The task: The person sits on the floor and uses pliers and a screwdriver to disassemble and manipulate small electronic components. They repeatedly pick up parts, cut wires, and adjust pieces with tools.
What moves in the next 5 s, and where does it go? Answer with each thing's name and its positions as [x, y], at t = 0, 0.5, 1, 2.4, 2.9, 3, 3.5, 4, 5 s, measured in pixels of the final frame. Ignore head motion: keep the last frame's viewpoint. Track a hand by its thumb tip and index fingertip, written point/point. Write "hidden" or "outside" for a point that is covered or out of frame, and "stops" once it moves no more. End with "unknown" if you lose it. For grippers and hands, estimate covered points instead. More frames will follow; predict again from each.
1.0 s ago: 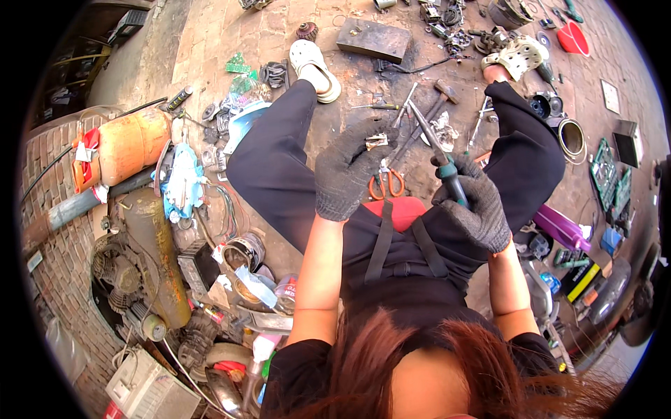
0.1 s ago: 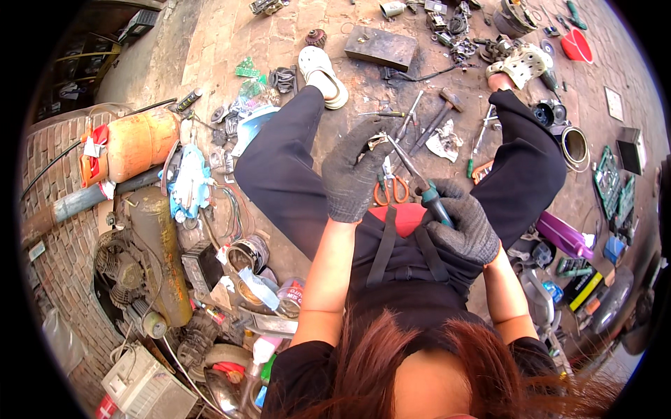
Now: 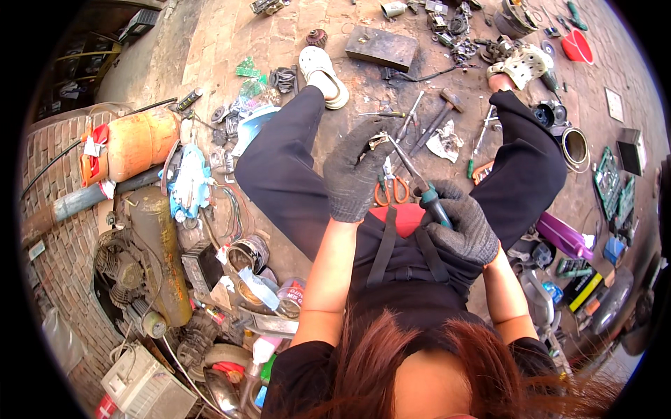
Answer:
teal-handled long-nose pliers: [426, 189] [419, 182] [411, 178] [439, 132] [415, 68] [417, 70] [421, 86] [429, 117] [445, 126]
small metal electronic component: [379, 139] [382, 137] [381, 133] hidden [375, 129] [382, 126] [380, 114] [390, 143] [376, 91]
left hand: [389, 148]/[380, 125] [393, 145]/[383, 125] [389, 139]/[376, 121] [368, 130]/[369, 117] [378, 129]/[373, 121] [384, 127]/[378, 119] [377, 110]/[382, 101] [367, 139]/[396, 118] [369, 87]/[377, 89]
right hand: [432, 229]/[436, 218] [422, 214]/[426, 202] [409, 208]/[417, 199] [424, 153]/[427, 156] [403, 77]/[416, 77] [405, 79]/[418, 79] [416, 94]/[414, 104] [402, 150]/[401, 150] [424, 136]/[420, 142]

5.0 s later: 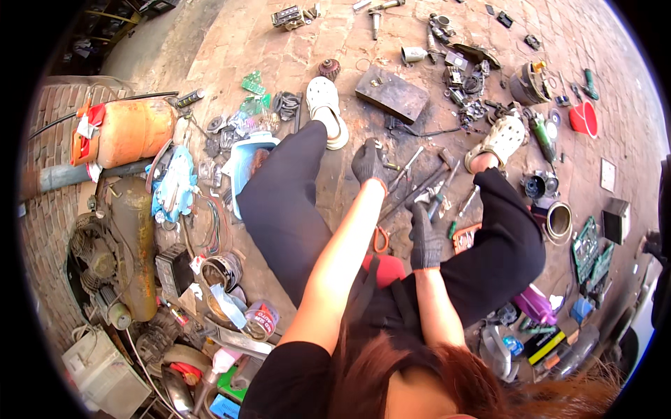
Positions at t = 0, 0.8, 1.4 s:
teal-handled long-nose pliers: [437, 198] [409, 210] [422, 235]
small metal electronic component: [377, 145] [375, 86] hidden
left hand: [371, 139]/[379, 142] [372, 92]/[369, 85] [380, 81]/[372, 83]
right hand: [415, 205]/[410, 208] [393, 218]/[391, 221] [405, 234]/[411, 245]

